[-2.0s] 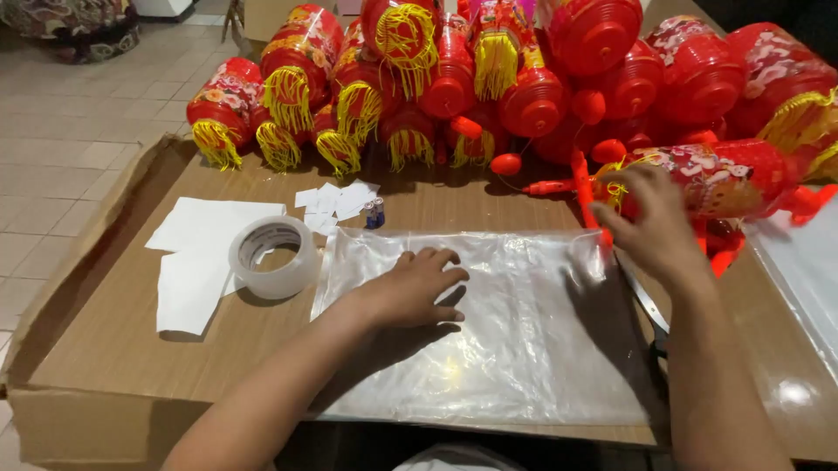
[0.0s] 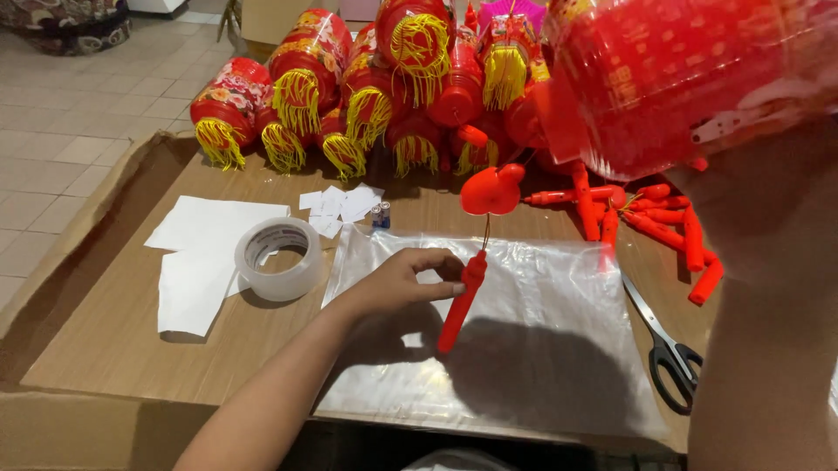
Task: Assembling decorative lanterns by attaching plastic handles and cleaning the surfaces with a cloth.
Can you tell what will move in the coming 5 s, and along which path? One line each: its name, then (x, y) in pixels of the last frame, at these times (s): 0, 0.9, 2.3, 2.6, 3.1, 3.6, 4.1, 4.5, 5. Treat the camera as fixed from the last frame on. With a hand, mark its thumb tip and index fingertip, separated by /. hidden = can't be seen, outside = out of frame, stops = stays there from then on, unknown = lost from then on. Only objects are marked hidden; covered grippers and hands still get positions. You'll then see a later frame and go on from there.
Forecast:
red lantern with yellow tassel: (694, 79) (499, 211) stops
red plastic handle tube: (461, 305) (410, 331) (524, 281) (512, 270) (496, 267) (500, 261) (499, 264) (498, 262) (543, 245)
small red handle cap: (478, 263) (441, 264) (464, 283) (457, 271) (446, 262) (445, 257) (445, 260) (444, 259) (451, 269)
left hand: (466, 293)/(469, 280) (423, 290)/(432, 292) (483, 298)/(480, 260) (473, 284)/(472, 258) (458, 261)/(456, 259) (449, 253)/(446, 261) (446, 250)/(441, 267) (447, 252)/(442, 260) (464, 279)/(457, 262)
right hand: outside/(784, 30) (571, 204)/(529, 241) (537, 280)/(516, 265) (532, 249)/(530, 271) (530, 260)/(520, 254) (520, 276)/(521, 247) (517, 283)/(522, 261) (519, 266)/(513, 260) (534, 270)/(541, 247)

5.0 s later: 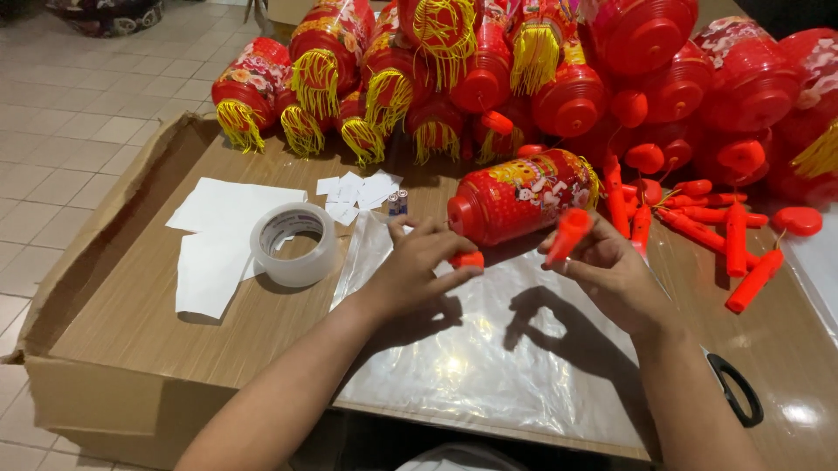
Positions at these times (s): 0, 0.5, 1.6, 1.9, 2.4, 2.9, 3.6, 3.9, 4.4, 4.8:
red plastic handle tube: (567, 238) (508, 262) (537, 275) (531, 272) (527, 274) (529, 260) (526, 261) (520, 268) (535, 266) (528, 268)
small red handle cap: (467, 260) (468, 317) stops
left hand: (481, 271)/(474, 253) (490, 291)/(482, 271) (488, 280)/(493, 266) (484, 277)/(491, 264) (483, 274)/(490, 262) (482, 274)/(489, 261) (480, 273)/(488, 260) (481, 273)/(487, 260) (478, 269)/(484, 255) (463, 251)/(467, 237)
right hand: (555, 265)/(565, 241) (540, 274)/(515, 264) (547, 243)/(509, 264) (534, 258)/(507, 244) (526, 268)/(499, 249) (528, 266)/(511, 246) (517, 274)/(516, 253) (516, 278)/(510, 259) (507, 268)/(507, 261) (504, 276)/(518, 292)

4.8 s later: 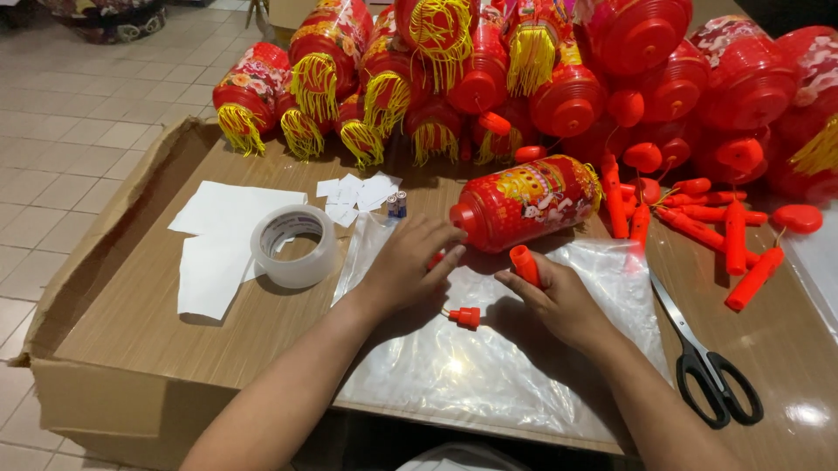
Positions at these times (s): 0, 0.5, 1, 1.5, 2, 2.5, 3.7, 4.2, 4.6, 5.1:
red plastic handle tube: (525, 267) (513, 279) (517, 279) (511, 282) (517, 276) (515, 282) (521, 263) (510, 269) (505, 270) (499, 273)
small red handle cap: (466, 317) (466, 317) (466, 317) (466, 317) (466, 317) (466, 317) (464, 247) (468, 266) stops
blue and silver batteries: (397, 205) (401, 201) (401, 186) (477, 255) (471, 260) (481, 255) (497, 244) hidden hidden hidden
left hand: (460, 250)/(465, 236) (407, 211)/(401, 181) (411, 191)/(405, 178) (487, 260)/(484, 242) (490, 279)/(494, 241) (491, 269)/(485, 223) (474, 263)/(474, 238) (477, 281)/(478, 255) (482, 283)/(480, 258) (481, 282)/(480, 262)
right hand: (501, 275)/(516, 291) (497, 303)/(504, 271) (501, 296)/(500, 274) (491, 303)/(497, 273) (498, 299)/(501, 271) (496, 306)/(498, 284) (510, 275)/(512, 244) (512, 289)/(497, 257) stops

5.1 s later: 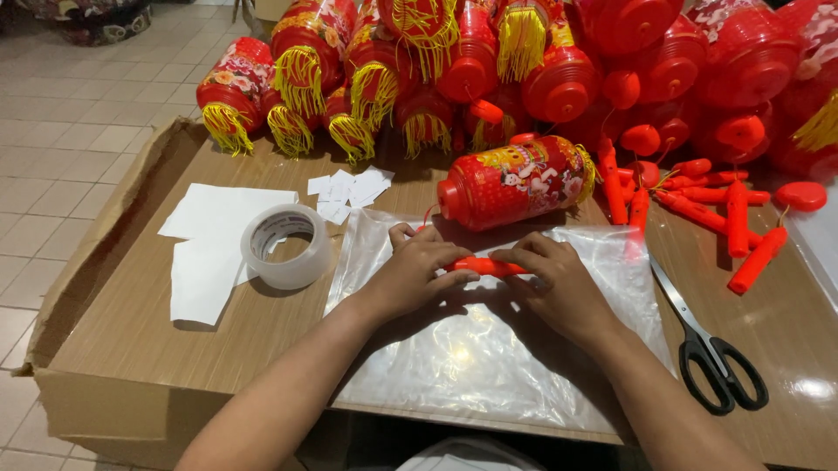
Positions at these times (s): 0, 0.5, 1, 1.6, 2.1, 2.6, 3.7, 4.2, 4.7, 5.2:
red plastic handle tube: (495, 267) (495, 272) (504, 282) (501, 278) (495, 283) (512, 276) (511, 262) (518, 262) (523, 263) (513, 265)
left hand: (477, 278)/(475, 257) (476, 284)/(477, 259) (479, 289)/(483, 265) (478, 284)/(479, 265) (483, 295)/(487, 271) (483, 287)/(487, 261) (477, 275)/(479, 249) stops
right hand: (504, 279)/(490, 256) (508, 284)/(490, 262) (502, 299)/(488, 272) (505, 299)/(495, 273) (504, 284)/(495, 296) (511, 293)/(511, 278) (525, 262)/(520, 270) (523, 269)/(525, 263) (525, 273)/(526, 247) (525, 265)/(525, 271)

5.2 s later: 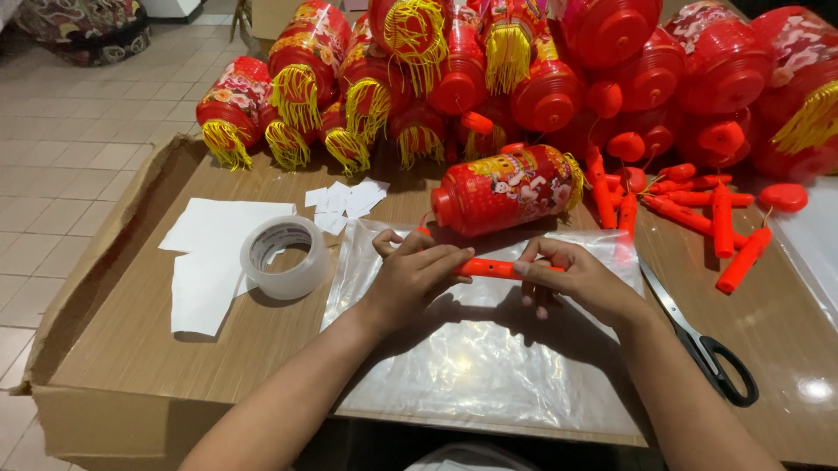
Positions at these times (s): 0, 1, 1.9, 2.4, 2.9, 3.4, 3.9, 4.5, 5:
red lantern with yellow tassel: (505, 190) (505, 190) (516, 207) (491, 251) (485, 256) (443, 222) (455, 220) (446, 210) (448, 212)
red plastic handle tube: (504, 270) (502, 286) (525, 253) (560, 309) (638, 161) (551, 221) (560, 232) (535, 246) (546, 240)
small red handle cap: hidden hidden (498, 236) (521, 304) (635, 85) (545, 170) (563, 186) (553, 191) (545, 195)
left hand: (467, 279)/(470, 251) (474, 286)/(479, 269) (468, 288)/(426, 204) (450, 285)/(436, 207) (470, 294)/(463, 215) (396, 204)/(445, 216) (453, 278)/(426, 185) (436, 239)/(401, 193) (450, 271)/(408, 188)
right hand: (516, 270)/(517, 275) (497, 290)/(481, 293) (537, 264)/(523, 266) (580, 313)/(538, 308) (649, 159)/(604, 164) (562, 208)/(545, 214) (579, 200)/(540, 235) (545, 236)/(530, 222) (546, 231)/(530, 229)

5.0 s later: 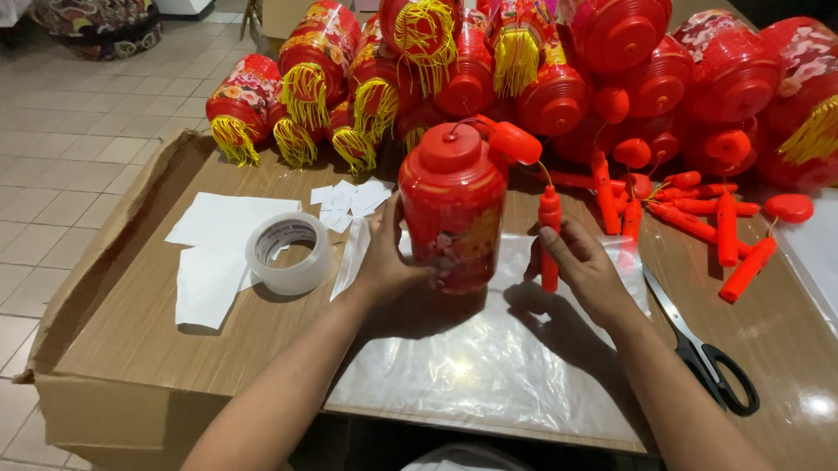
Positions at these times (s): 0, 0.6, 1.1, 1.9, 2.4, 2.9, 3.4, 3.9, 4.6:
red lantern with yellow tassel: (453, 212) (446, 235) (441, 230) (439, 227) (436, 224) (468, 234) (455, 247) (455, 241) (428, 212)
red plastic handle tube: (550, 242) (538, 247) (545, 238) (549, 241) (546, 248) (546, 245) (539, 250) (546, 246) (530, 263)
small red handle cap: (550, 198) (534, 195) (532, 189) (538, 196) (538, 200) (541, 197) (528, 203) (546, 196) (520, 224)
left hand: (454, 271)/(414, 188) (415, 190)/(474, 231) (413, 194)/(460, 222) (373, 258)/(401, 254) (430, 204)/(439, 197) (448, 231)/(417, 187) (446, 207)/(420, 195) (465, 294)/(471, 252) (483, 282)/(495, 262)
right hand: (550, 233)/(534, 231) (535, 249)/(520, 235) (547, 233)/(526, 233) (555, 219)/(530, 240) (550, 220)/(525, 240) (543, 233)/(526, 234) (536, 247)/(523, 237) (541, 237)/(532, 231) (534, 241)/(514, 259)

